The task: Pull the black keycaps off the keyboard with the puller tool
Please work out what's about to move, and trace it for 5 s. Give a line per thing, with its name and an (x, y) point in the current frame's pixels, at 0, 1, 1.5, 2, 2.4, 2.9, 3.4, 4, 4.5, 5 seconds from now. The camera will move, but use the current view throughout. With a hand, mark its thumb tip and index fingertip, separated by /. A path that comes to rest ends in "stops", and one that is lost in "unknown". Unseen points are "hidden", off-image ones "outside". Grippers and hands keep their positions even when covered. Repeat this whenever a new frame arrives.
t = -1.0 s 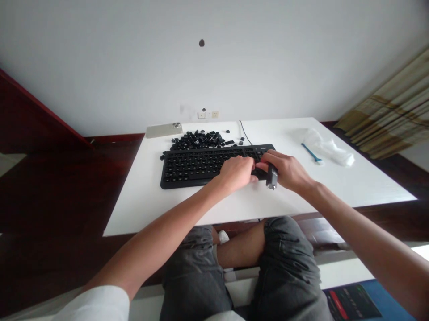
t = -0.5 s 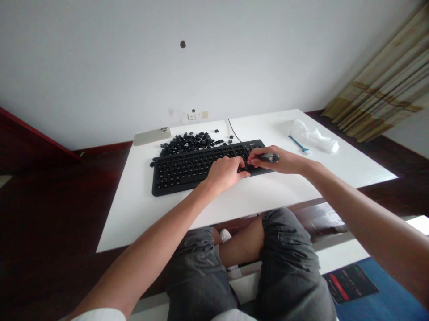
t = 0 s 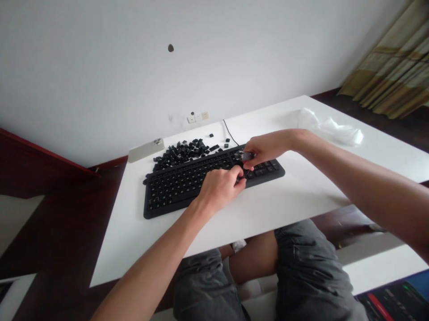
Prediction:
dark gray keycap puller tool: (247, 156) (244, 176) (257, 194) (264, 177) (269, 198) (264, 197) (263, 199) (280, 189) (277, 167) (270, 169)
left hand: (241, 179)/(240, 176) (236, 180)/(238, 178) (242, 180)/(236, 175) (245, 179)/(240, 175) (248, 180)/(245, 169) (244, 181)/(256, 166) (246, 181)/(257, 167) (253, 179)/(257, 168) (213, 145)/(212, 139) (244, 170)/(239, 170)
right hand: (246, 169)/(254, 168) (249, 167)/(249, 171) (250, 175)/(253, 181) (249, 179)/(255, 181) (249, 183)/(257, 191) (244, 181)/(249, 187) (246, 181)/(251, 189) (263, 168)/(267, 179) (265, 152)/(266, 164) (258, 152)/(264, 165)

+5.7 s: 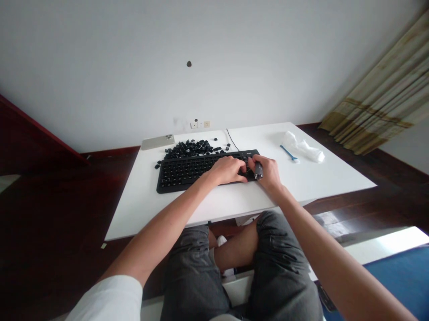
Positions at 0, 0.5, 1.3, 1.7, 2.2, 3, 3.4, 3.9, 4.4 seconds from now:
dark gray keycap puller tool: (258, 170) (258, 168) (264, 175) (261, 181) (262, 174) (269, 185) (270, 187) (273, 196) (274, 181)
left hand: (245, 181)/(243, 173) (245, 181)/(243, 174) (245, 181)/(239, 167) (245, 181)/(240, 168) (245, 180)/(242, 173) (245, 180)/(243, 177) (251, 176)/(258, 163) (249, 177)/(262, 168) (250, 163)/(251, 161)
right hand: (250, 161)/(258, 169) (246, 161)/(256, 167) (245, 170)/(250, 174) (246, 174)/(252, 179) (248, 173)/(249, 177) (250, 177)/(253, 182) (252, 177)/(253, 180) (252, 179)/(255, 185) (261, 163)/(264, 172)

